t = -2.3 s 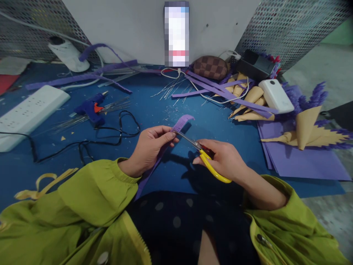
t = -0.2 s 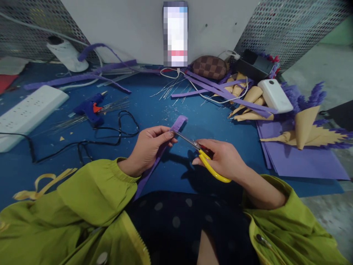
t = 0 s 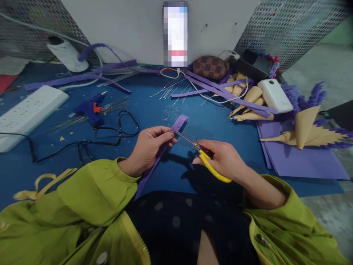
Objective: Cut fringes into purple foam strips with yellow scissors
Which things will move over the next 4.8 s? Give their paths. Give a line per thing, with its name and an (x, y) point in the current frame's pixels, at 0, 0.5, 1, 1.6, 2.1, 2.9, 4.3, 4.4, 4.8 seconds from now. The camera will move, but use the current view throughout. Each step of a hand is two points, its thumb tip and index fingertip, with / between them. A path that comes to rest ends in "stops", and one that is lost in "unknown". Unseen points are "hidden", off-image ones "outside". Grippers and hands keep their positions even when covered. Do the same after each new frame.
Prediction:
yellow-handled scissors: (202, 154) (201, 154) (202, 154) (201, 153) (199, 148) (232, 121) (220, 120) (214, 121) (203, 122)
purple foam strip: (175, 130) (175, 130) (176, 131) (175, 130) (174, 129) (152, 90) (158, 76) (144, 62) (144, 65)
left hand: (177, 133)/(176, 135) (177, 134)/(176, 136) (178, 134)/(177, 137) (177, 133)/(175, 139) (179, 135)/(178, 137) (169, 90)/(164, 87) (160, 82)/(159, 90) (147, 71)/(148, 78) (148, 75)/(149, 79)
right hand: (191, 159)/(195, 150) (191, 159)/(196, 152) (192, 159)/(198, 155) (192, 159)/(198, 157) (190, 151)/(198, 147) (218, 125)/(207, 108) (197, 134)/(195, 100) (195, 136)/(193, 106) (186, 135)/(188, 111)

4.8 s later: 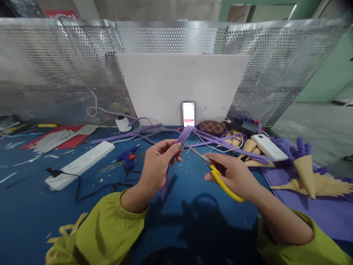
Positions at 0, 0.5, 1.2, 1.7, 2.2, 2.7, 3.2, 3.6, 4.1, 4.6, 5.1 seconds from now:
purple foam strip: (181, 140) (186, 143) (189, 144) (188, 143) (188, 144) (189, 145) (189, 145) stops
left hand: (183, 144)/(182, 145) (186, 148)/(185, 150) (188, 149)/(186, 152) (186, 148)/(185, 151) (186, 149)/(185, 152) (187, 150)/(185, 154) (188, 150)/(185, 154) (186, 149)/(184, 151) stops
right hand: (201, 177)/(202, 160) (201, 177)/(201, 160) (201, 177)/(201, 165) (200, 177)/(201, 165) (200, 178)/(203, 169) (200, 180)/(209, 178) (201, 178)/(208, 178) (200, 179)/(200, 165) (200, 178)/(201, 166) (199, 178)/(202, 169) (199, 178)/(202, 169)

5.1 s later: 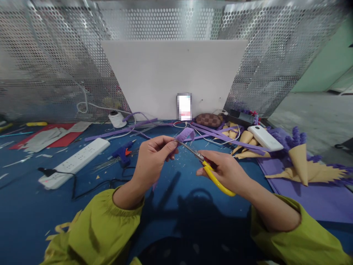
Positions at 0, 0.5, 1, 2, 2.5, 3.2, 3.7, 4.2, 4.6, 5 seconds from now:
right hand: (194, 171)/(198, 162) (195, 173)/(205, 171) (196, 172)/(206, 169) (195, 172)/(197, 162) (195, 170)/(201, 165) (195, 172)/(206, 169) (195, 173)/(207, 171) (196, 175)/(206, 173) (197, 173)/(198, 168) (196, 172)/(206, 171)

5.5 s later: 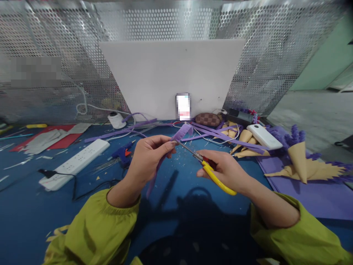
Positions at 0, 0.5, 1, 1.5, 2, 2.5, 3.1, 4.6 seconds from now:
right hand: (193, 173)/(198, 165) (194, 172)/(205, 169) (194, 172)/(203, 168) (194, 173)/(209, 170) (195, 172)/(208, 169) (194, 172)/(197, 163) (194, 171)/(201, 166) (194, 172)/(208, 171)

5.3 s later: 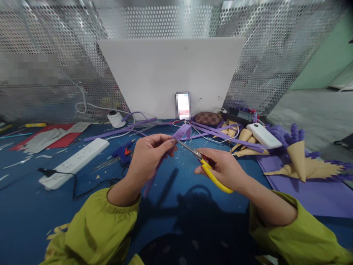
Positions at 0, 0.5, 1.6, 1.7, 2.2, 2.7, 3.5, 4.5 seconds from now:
purple foam strip: (178, 135) (177, 136) (178, 136) (178, 136) (163, 126) (160, 129) (185, 177) (185, 177)
left hand: (178, 141)/(176, 143) (178, 141)/(176, 143) (178, 141)/(177, 143) (178, 141)/(177, 142) (167, 131)/(165, 132) (164, 130)/(165, 130) (195, 158)/(196, 153) (204, 166)/(202, 158)
right hand: (193, 171)/(195, 159) (193, 170)/(203, 167) (194, 170)/(210, 168) (195, 170)/(209, 169) (195, 169)/(196, 155) (198, 174)/(203, 159) (197, 178)/(200, 146) (188, 206)/(185, 172)

